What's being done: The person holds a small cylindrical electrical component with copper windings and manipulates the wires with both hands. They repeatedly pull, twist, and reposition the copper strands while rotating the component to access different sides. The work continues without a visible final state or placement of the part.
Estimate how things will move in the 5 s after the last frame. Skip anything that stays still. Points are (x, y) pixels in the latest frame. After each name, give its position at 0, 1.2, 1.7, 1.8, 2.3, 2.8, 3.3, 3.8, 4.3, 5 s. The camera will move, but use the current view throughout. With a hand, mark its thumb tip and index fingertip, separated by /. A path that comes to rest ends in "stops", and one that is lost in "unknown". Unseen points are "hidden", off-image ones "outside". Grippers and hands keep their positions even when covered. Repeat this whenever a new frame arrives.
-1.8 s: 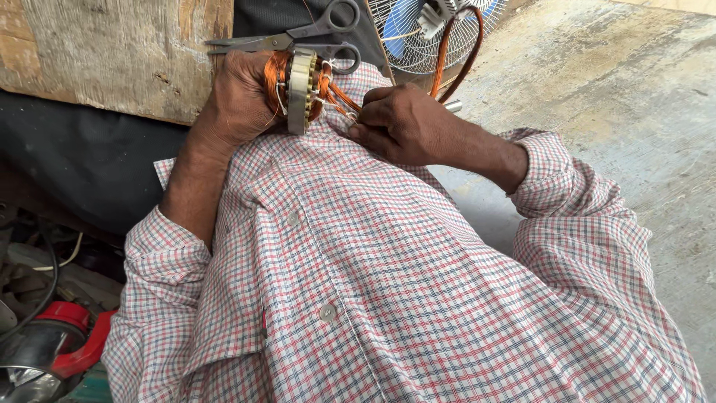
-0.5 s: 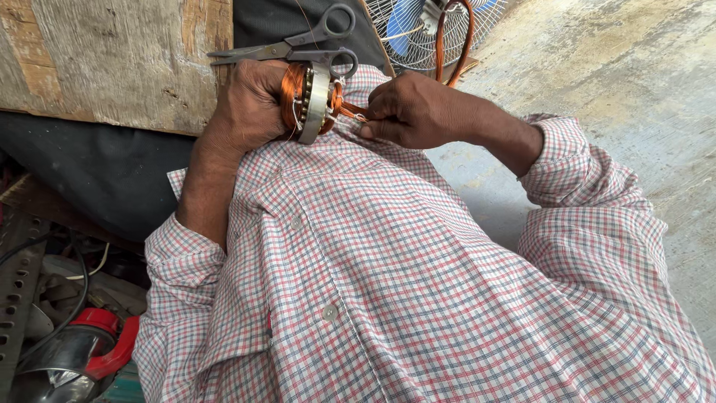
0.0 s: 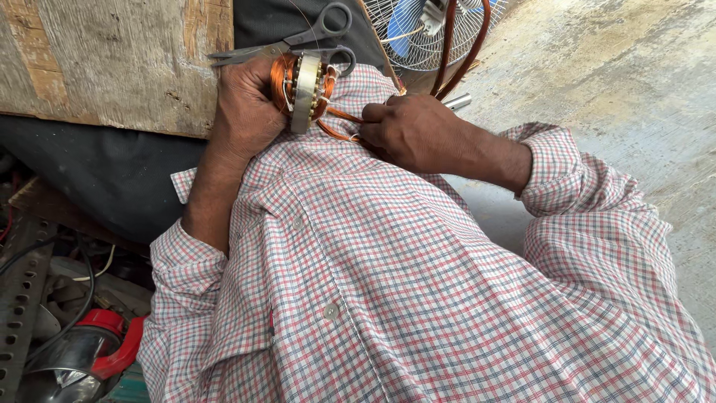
round motor stator with copper windings: (304, 92) (340, 95) (340, 90) (340, 91) (344, 93) (344, 92) (339, 89) (346, 94) stops
looped coil of copper wire: (447, 62) (469, 35) (475, 47) (477, 47) (478, 48) (482, 40) (489, 33) (490, 39) (487, 39) (487, 45)
left hand: (312, 92)/(303, 85) (324, 89)/(307, 88) (311, 99)/(297, 93) (305, 101)/(293, 76) (220, 95)/(209, 55) (279, 118)/(267, 104) (300, 97)/(286, 79) (303, 122)/(282, 107) (309, 73)/(289, 70) (273, 70)/(258, 37)
right hand: (362, 148)/(362, 134) (368, 110)/(363, 95) (367, 110)/(361, 87) (369, 111)/(360, 88) (368, 112)/(361, 89) (375, 100)/(369, 89) (374, 94)/(372, 84) (377, 92)/(376, 85) (372, 91)/(370, 87) (373, 92)/(371, 81)

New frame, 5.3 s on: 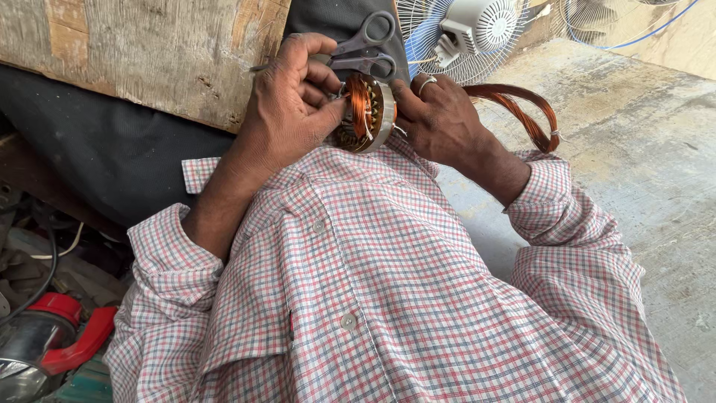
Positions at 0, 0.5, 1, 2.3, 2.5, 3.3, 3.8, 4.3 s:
round motor stator with copper windings: (365, 113) (368, 111) (375, 104) (379, 93) (379, 98) (380, 104) (373, 106) (370, 105)
looped coil of copper wire: (500, 103) (481, 110) (451, 105) (445, 156) (447, 157) (447, 158) (442, 157) (440, 158)
left hand: (347, 99)/(333, 48) (341, 110)/(329, 69) (359, 111)/(341, 61) (315, 87)/(293, 45) (331, 80)/(326, 62) unknown
right hand: (397, 118)/(391, 111) (382, 145)/(380, 120) (375, 129)/(367, 113) (380, 119)/(387, 64) (379, 128)/(376, 98) (379, 133)/(375, 117) stops

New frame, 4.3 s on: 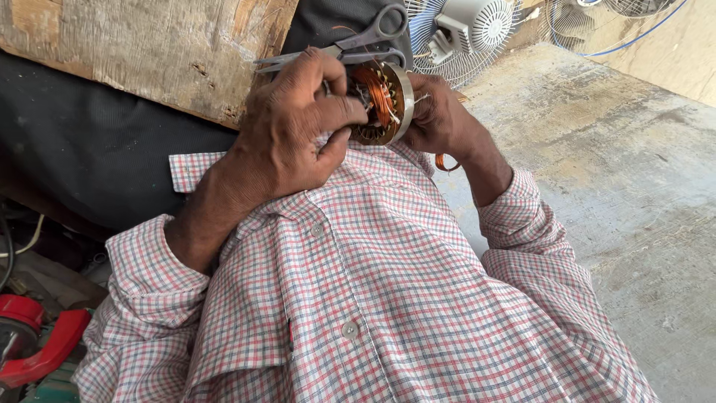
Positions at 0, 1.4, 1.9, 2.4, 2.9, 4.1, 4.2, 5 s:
round motor stator with copper windings: (379, 102) (381, 101) (379, 100) (367, 93) (326, 90) (333, 146) stops
looped coil of copper wire: (445, 160) (442, 160) (441, 158) (449, 162) (469, 184) (452, 167) (456, 168) (356, 28)
left hand: (356, 137)/(362, 110) (351, 131)/(355, 124) (315, 145)/(309, 135) (337, 103)/(326, 61) (321, 116)/(314, 58) (361, 96)/(379, 31) (353, 93)/(366, 27) (224, 62)/outside
right hand: (382, 133)/(377, 118) (382, 136)/(375, 119) (388, 132)/(378, 119) (380, 129)/(371, 120) (378, 122)/(382, 112) (362, 108)/(360, 93) (357, 109)/(349, 93) (452, 42)/outside

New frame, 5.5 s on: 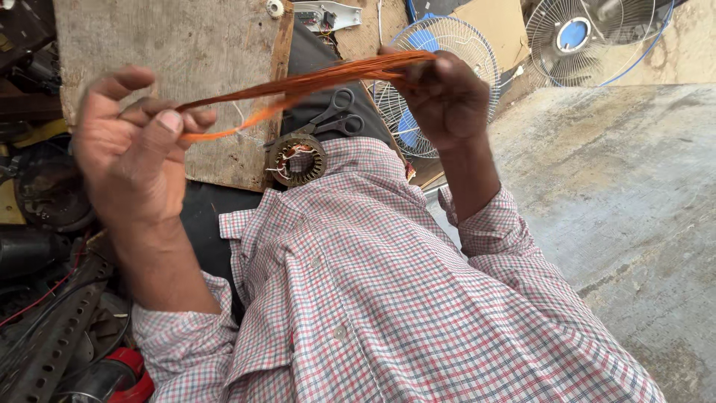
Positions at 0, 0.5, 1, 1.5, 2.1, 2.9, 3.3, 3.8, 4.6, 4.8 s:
looped coil of copper wire: (300, 92) (315, 73) (402, 96) (404, 102) (397, 103) (372, 109) (389, 85) (407, 88) (402, 66) (399, 64)
left hand: (177, 114)/(154, 80) (180, 89)/(167, 43) (334, 108)/(324, 69) (333, 134)/(323, 102) (320, 149)/(314, 147) unknown
right hand: (444, 60)/(431, 81) (466, 13)/(454, 37) (460, 42)/(445, 52) (340, 129)/(331, 118) (345, 123)/(338, 118) (368, 100)/(355, 98) (389, 73)/(375, 69) (428, 37)/(406, 41) (408, 42)/(394, 38) (403, 42)/(390, 37)

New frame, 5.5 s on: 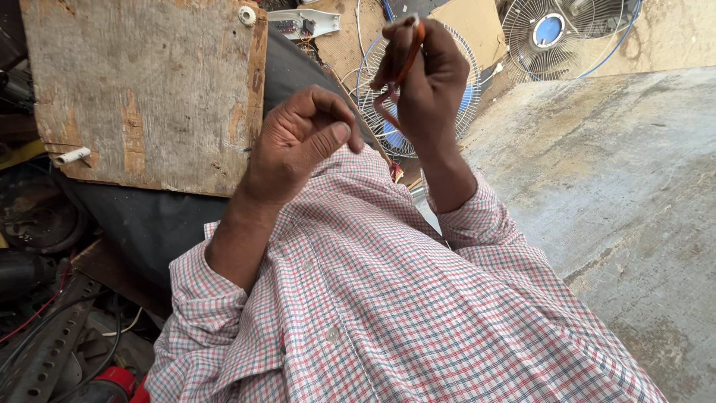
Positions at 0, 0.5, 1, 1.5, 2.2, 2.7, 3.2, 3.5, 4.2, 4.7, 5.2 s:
looped coil of copper wire: (401, 73) (400, 73) (405, 80) (364, 137) (309, 84) (308, 72) (337, 115) (352, 151) (373, 173) (373, 174) (364, 167)
left hand: (346, 134)/(350, 123) (365, 122)/(359, 92) (372, 81)/(365, 60) (309, 62)/(337, 87) (174, 44)/(227, 66) (124, 40)/(190, 64) (245, 101)/(273, 118) (298, 154)/(319, 164) (328, 189)/(342, 202) (332, 188)/(344, 201) (304, 168)/(330, 181)
right hand: (404, 37)/(387, 34) (431, 13)/(408, 9) (380, 43)/(378, 33) (351, 87)/(362, 64) (374, 145)/(357, 123) (459, 49)/(440, 71) (420, 95)/(402, 102) (402, 101)/(393, 77) (305, 150)/(304, 150) (308, 118)/(300, 123) (362, 76)/(350, 76)

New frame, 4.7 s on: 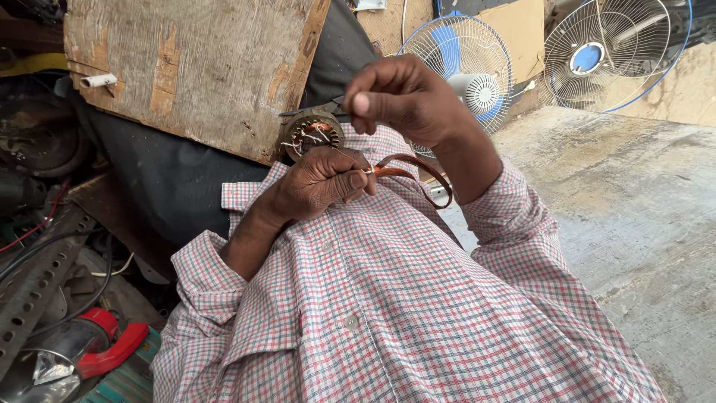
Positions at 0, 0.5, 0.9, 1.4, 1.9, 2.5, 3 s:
looped coil of copper wire: (407, 174) (401, 166) (396, 159) (394, 158) (393, 123) (392, 132) (367, 127)
left hand: (364, 180)/(371, 194) (342, 154)/(363, 172) (332, 138)/(358, 159) (319, 136)/(347, 156) (297, 109)/(329, 125) (330, 133)/(354, 144) (360, 153)/(374, 148)
right hand: (359, 105)/(350, 108) (421, 72)/(407, 69) (425, 52)/(413, 51) (428, 25)/(415, 32) (344, 187)/(346, 148) (344, 194)/(355, 131) (351, 156)/(360, 117)

